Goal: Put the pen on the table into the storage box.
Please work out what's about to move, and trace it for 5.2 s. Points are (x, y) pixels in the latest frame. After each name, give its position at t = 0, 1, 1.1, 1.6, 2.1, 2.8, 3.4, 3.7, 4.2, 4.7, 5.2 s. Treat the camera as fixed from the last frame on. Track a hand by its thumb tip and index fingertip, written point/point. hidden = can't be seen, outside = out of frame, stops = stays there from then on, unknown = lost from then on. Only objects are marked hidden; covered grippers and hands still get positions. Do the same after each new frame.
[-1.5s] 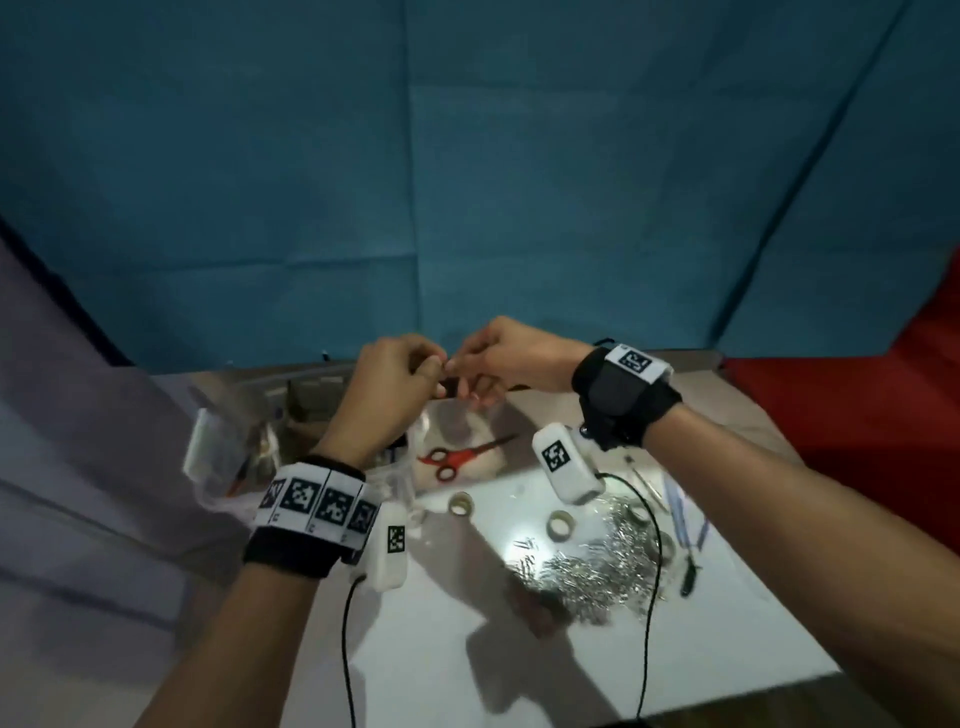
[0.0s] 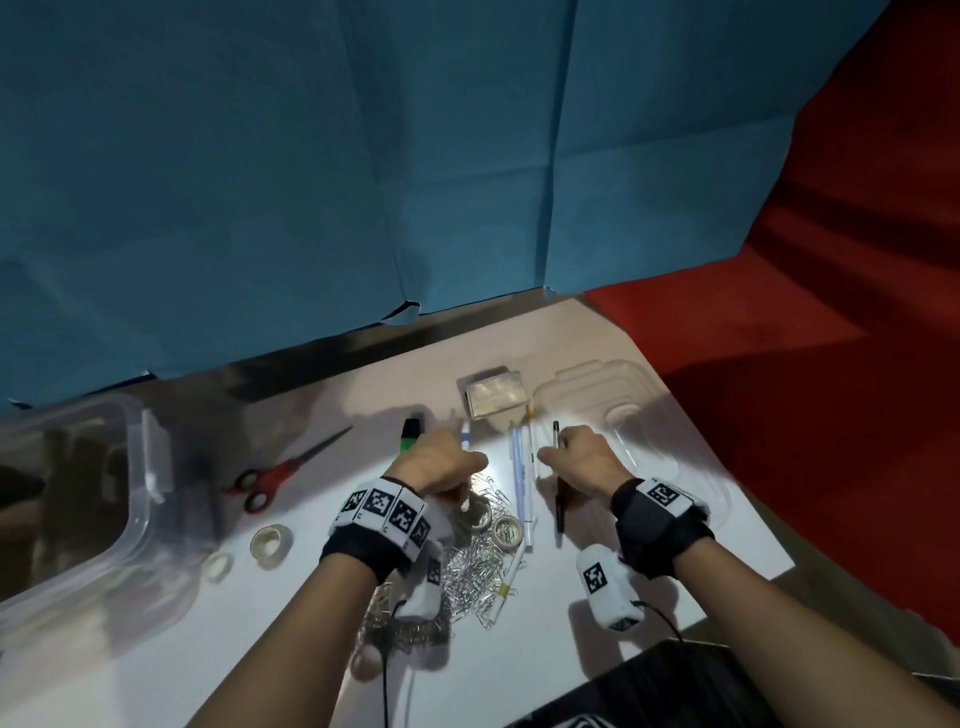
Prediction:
red-handled scissors: (278, 476) (278, 476) (278, 476) (278, 476) (278, 476) (278, 476) (278, 476) (278, 476) (278, 476) (278, 476) (246, 477)
green highlighter: (410, 435) (410, 435) (410, 435) (410, 435) (410, 435) (410, 435) (410, 435) (410, 435) (410, 435) (410, 435) (407, 461)
white pen with blue band: (465, 432) hidden hidden (467, 399) outside hidden hidden hidden hidden hidden hidden
light blue pen: (518, 468) (516, 437) (513, 434) (477, 421) outside hidden hidden hidden hidden hidden hidden
black pen: (558, 477) (532, 451) (538, 449) (528, 427) (132, 455) hidden hidden hidden hidden hidden hidden
white pen: (528, 488) (526, 451) (530, 447) (520, 416) (93, 476) hidden hidden hidden hidden hidden hidden
white pen with yellow band: (530, 420) (530, 420) (530, 420) hidden hidden hidden hidden (536, 430) (522, 434) (422, 414) (402, 433)
white pen with yellowish cap: (504, 588) (504, 588) (504, 588) (504, 588) (504, 588) (504, 588) (504, 588) (459, 557) (388, 506) (320, 457) (293, 431)
left hand: (479, 459)/(466, 461) (514, 461)/(508, 461) (514, 460)/(508, 459) (472, 420)/(472, 429) outside/(1, 478) outside (456, 514)/(474, 512) (543, 581)/(542, 564) (491, 559)/(481, 542) (324, 474)/(324, 458) (286, 470)/(286, 446)
right hand: (544, 453)/(557, 462) (531, 468)/(544, 465) (531, 469)/(545, 464) (521, 407)/(517, 416) (107, 458)/(127, 469) outside (523, 430)/(533, 442) (532, 456)/(544, 447) (529, 459)/(542, 457) (422, 441)/(428, 443) (391, 450)/(414, 436)

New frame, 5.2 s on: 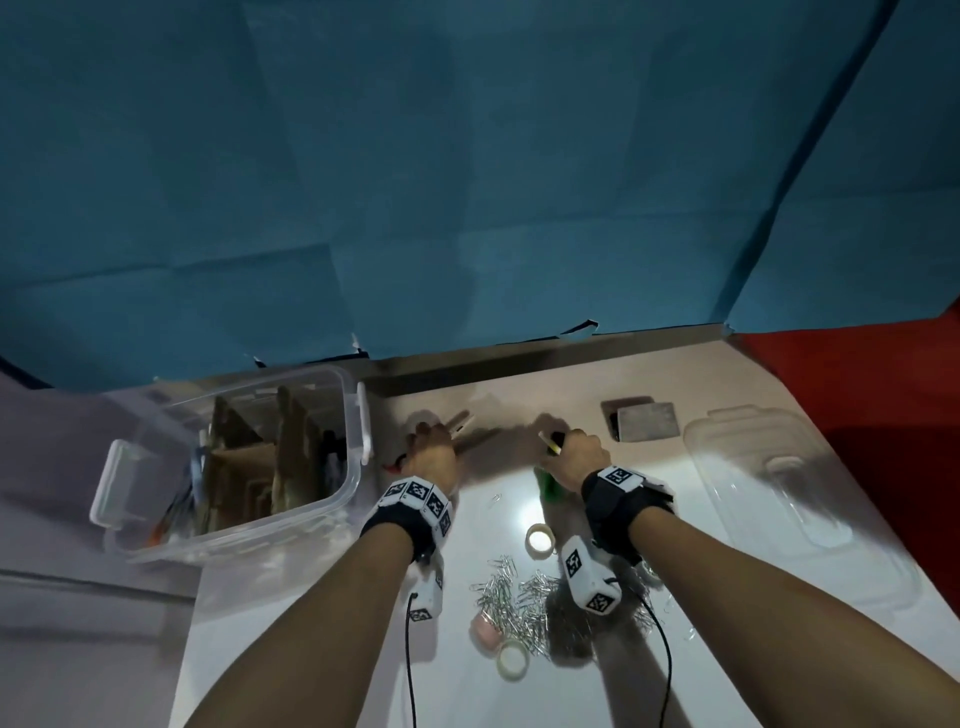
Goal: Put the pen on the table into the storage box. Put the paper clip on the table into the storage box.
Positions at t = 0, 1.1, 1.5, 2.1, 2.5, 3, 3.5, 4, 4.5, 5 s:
red-handled scissors: (405, 459) (252, 483) (120, 501) (210, 474) (264, 431) (251, 433) (255, 427) (250, 444) (245, 459) (245, 459)
green highlighter: (547, 473) (348, 424) (331, 468) stops
flat gray case: (645, 422) (645, 422) (645, 422) (645, 422) hidden hidden hidden hidden (631, 427) (564, 410)
white pen with yellow band: (550, 444) (329, 400) (226, 430) hidden hidden hidden hidden hidden hidden hidden
white pen with yellowish cap: (454, 425) (205, 419) (55, 443) (114, 432) (118, 440) hidden hidden hidden hidden hidden
left hand: (447, 459)/(445, 437) (232, 440)/(228, 464) (94, 465)/(87, 492) (154, 453)/(163, 459) (133, 476)/(136, 475) (189, 469)/(193, 436) (261, 443)/(257, 450) (261, 439)/(242, 434) (582, 466)/(568, 442) (578, 428)/(561, 409)
right hand: (545, 458)/(564, 449) (300, 424)/(339, 431) (209, 424)/(217, 439) (123, 429)/(114, 444) (233, 416)/(232, 415) (217, 436)/(207, 421) (327, 398)/(324, 386) (576, 417)/(580, 388) (637, 437)/(633, 418) (575, 405)/(575, 397)

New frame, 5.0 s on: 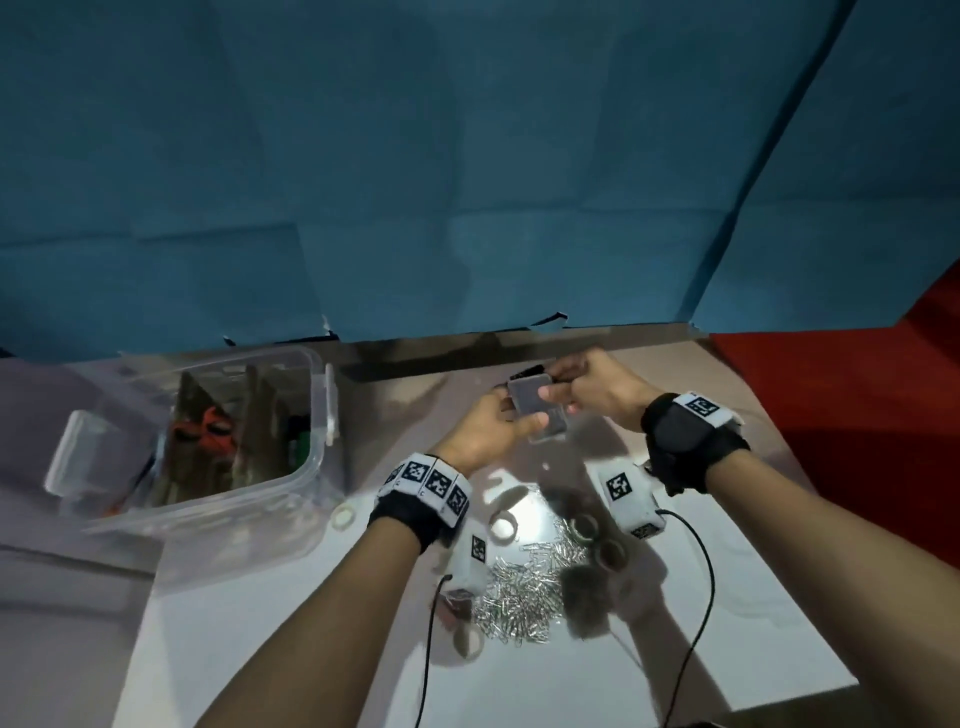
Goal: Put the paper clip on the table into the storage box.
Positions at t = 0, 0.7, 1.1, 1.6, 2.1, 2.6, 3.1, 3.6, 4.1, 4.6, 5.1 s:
red-handled scissors: (211, 429) (211, 429) (197, 425) (179, 419) (181, 439) (96, 421) (139, 451) (122, 456) (193, 460) (208, 464) (208, 464)
flat gray case: (535, 402) (193, 388) (174, 411) (175, 466) hidden hidden hidden hidden hidden hidden hidden
left hand: (545, 419)/(531, 400) (175, 400)/(175, 370) (170, 445)/(185, 436) (158, 440)/(168, 435) (157, 443)/(167, 440) (50, 404)/(55, 412) (109, 449)/(120, 449) (83, 452)/(95, 457) (172, 462)/(175, 462) (208, 446)/(185, 434) (489, 501)/(482, 508)
right hand: (543, 396)/(544, 389) (223, 332)/(223, 346) (198, 418)/(209, 373) (209, 468)/(195, 445) (233, 394)/(225, 406) (215, 415)/(217, 424) (213, 466)/(216, 476) (200, 486)/(215, 492) (219, 410)/(208, 433) (249, 391)/(230, 405) (528, 480)/(529, 489)

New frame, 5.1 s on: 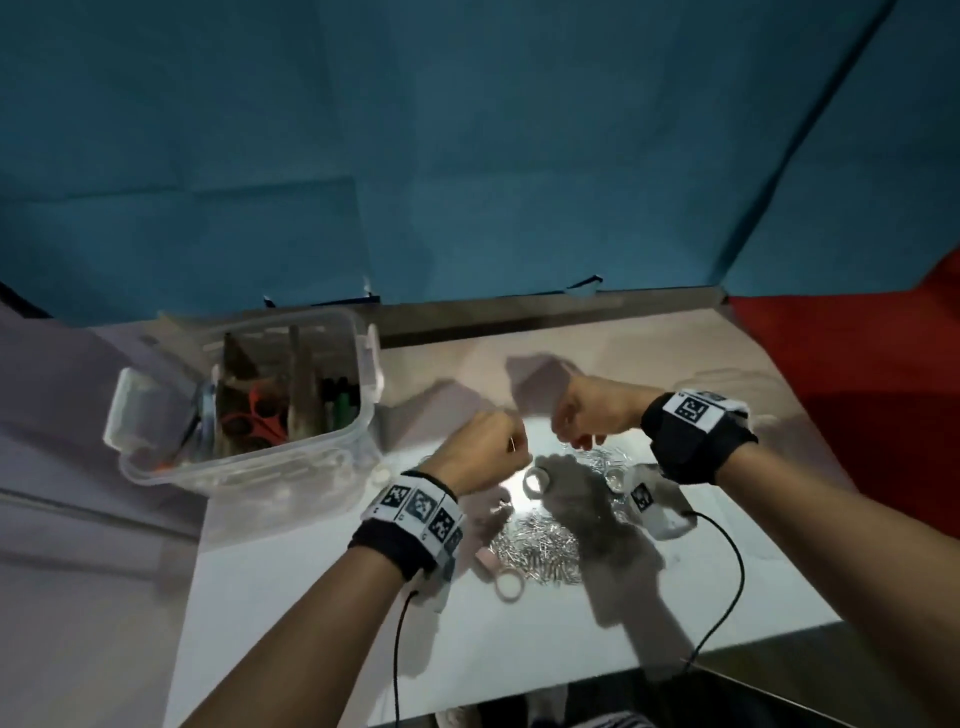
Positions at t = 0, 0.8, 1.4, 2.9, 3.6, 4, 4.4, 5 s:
tan tape roll: (434, 471) (434, 471) (434, 471) (434, 471) (434, 471) (427, 455) (488, 433) hidden
beige tape roll: (535, 482) (432, 449) (434, 471) hidden hidden hidden hidden hidden
clear tape roll: (596, 478) (627, 465) (618, 479) (221, 313) hidden hidden hidden hidden
brownish tape roll: (612, 495) (628, 471) (620, 485) hidden hidden hidden hidden hidden
left hand: (527, 452)/(521, 458) (446, 472)/(449, 451) (440, 485)/(437, 474) (222, 343)/(223, 330) (348, 390)/(350, 398) (392, 505)/(404, 510) (503, 593)/(507, 546) (416, 505)/(404, 504)
right hand: (562, 432)/(563, 441) (608, 474)/(608, 455) (615, 489)/(613, 471) (265, 340)/(257, 323) (370, 333)/(368, 345) (418, 465)/(418, 465) (477, 451)/(470, 443) (515, 590)/(504, 569)

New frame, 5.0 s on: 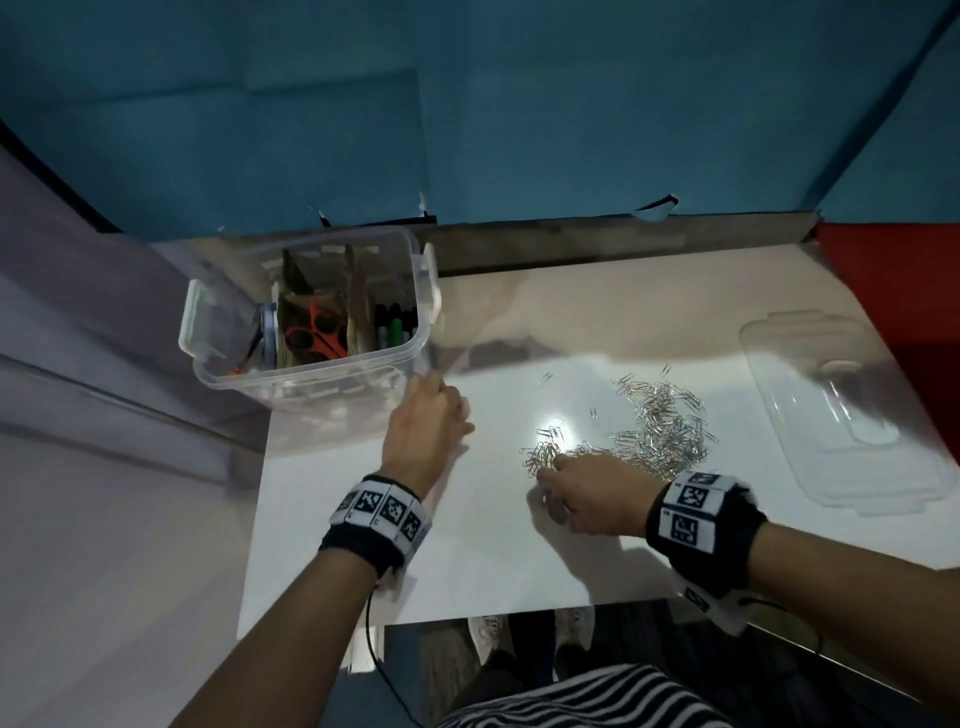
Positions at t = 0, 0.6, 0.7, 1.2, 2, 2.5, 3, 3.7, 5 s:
pink tape roll: (554, 498) (543, 389) (525, 353) hidden hidden hidden hidden hidden hidden
pale cream tape roll: (558, 510) (523, 398) (504, 357) hidden hidden hidden hidden hidden hidden
bunch of silver paper clips: (645, 435) (645, 435) (645, 435) (645, 435) (645, 435) (645, 435) (645, 435) (761, 415) (229, 182)
left hand: (470, 428)/(460, 426) (453, 432)/(462, 440) (456, 429)/(471, 430) (289, 248)/(269, 244) (544, 374)/(545, 369) (580, 417)/(569, 395) (592, 436)/(577, 398) (589, 437)/(594, 432) (303, 260)/(295, 252)
right hand: (567, 515)/(555, 495) (529, 412)/(530, 400) (510, 374)/(508, 357) (324, 248)/(338, 245) (630, 338)/(625, 348) (652, 401)/(651, 393) (672, 443)/(686, 414) (616, 430)/(614, 427) (319, 239)/(309, 243)

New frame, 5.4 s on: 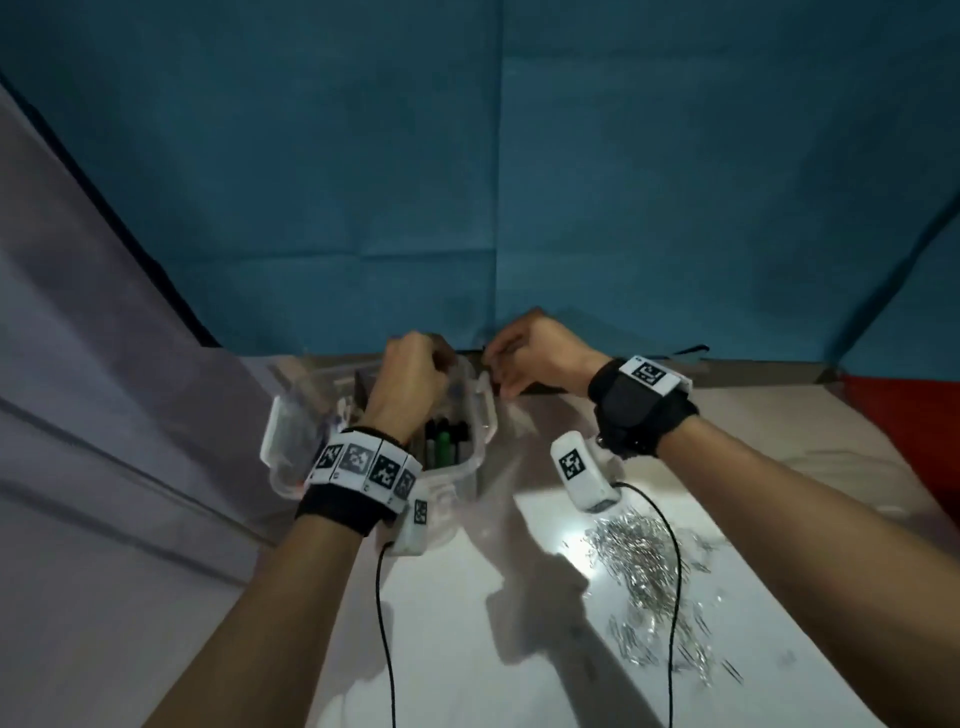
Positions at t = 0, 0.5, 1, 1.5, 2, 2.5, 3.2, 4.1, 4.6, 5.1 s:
small bunch of silver paper clips: (642, 558) (642, 558) (642, 558) (642, 558) (630, 559) (599, 526) (381, 361) hidden hidden hidden
loose silver paper clips: (667, 630) (667, 630) (667, 630) (667, 630) (667, 630) (667, 630) (667, 630) (667, 630) (667, 630) (657, 612)
left hand: (431, 374)/(450, 366) (613, 532)/(593, 490) (628, 550)/(616, 509) (650, 559)/(649, 555) (636, 577)/(632, 553) (594, 524)/(595, 516) (386, 370)/(374, 376) (563, 535)/(560, 512) (583, 529)/(584, 515) (615, 575)/(620, 572)
right hand: (505, 368)/(493, 373) (666, 520)/(663, 505) (746, 534)/(737, 527) (704, 524)/(699, 511) (639, 581)/(638, 563) (644, 513)/(641, 513) (391, 348)/(395, 357) (624, 507)/(628, 512) (694, 520)/(688, 508) (704, 603)/(694, 596)

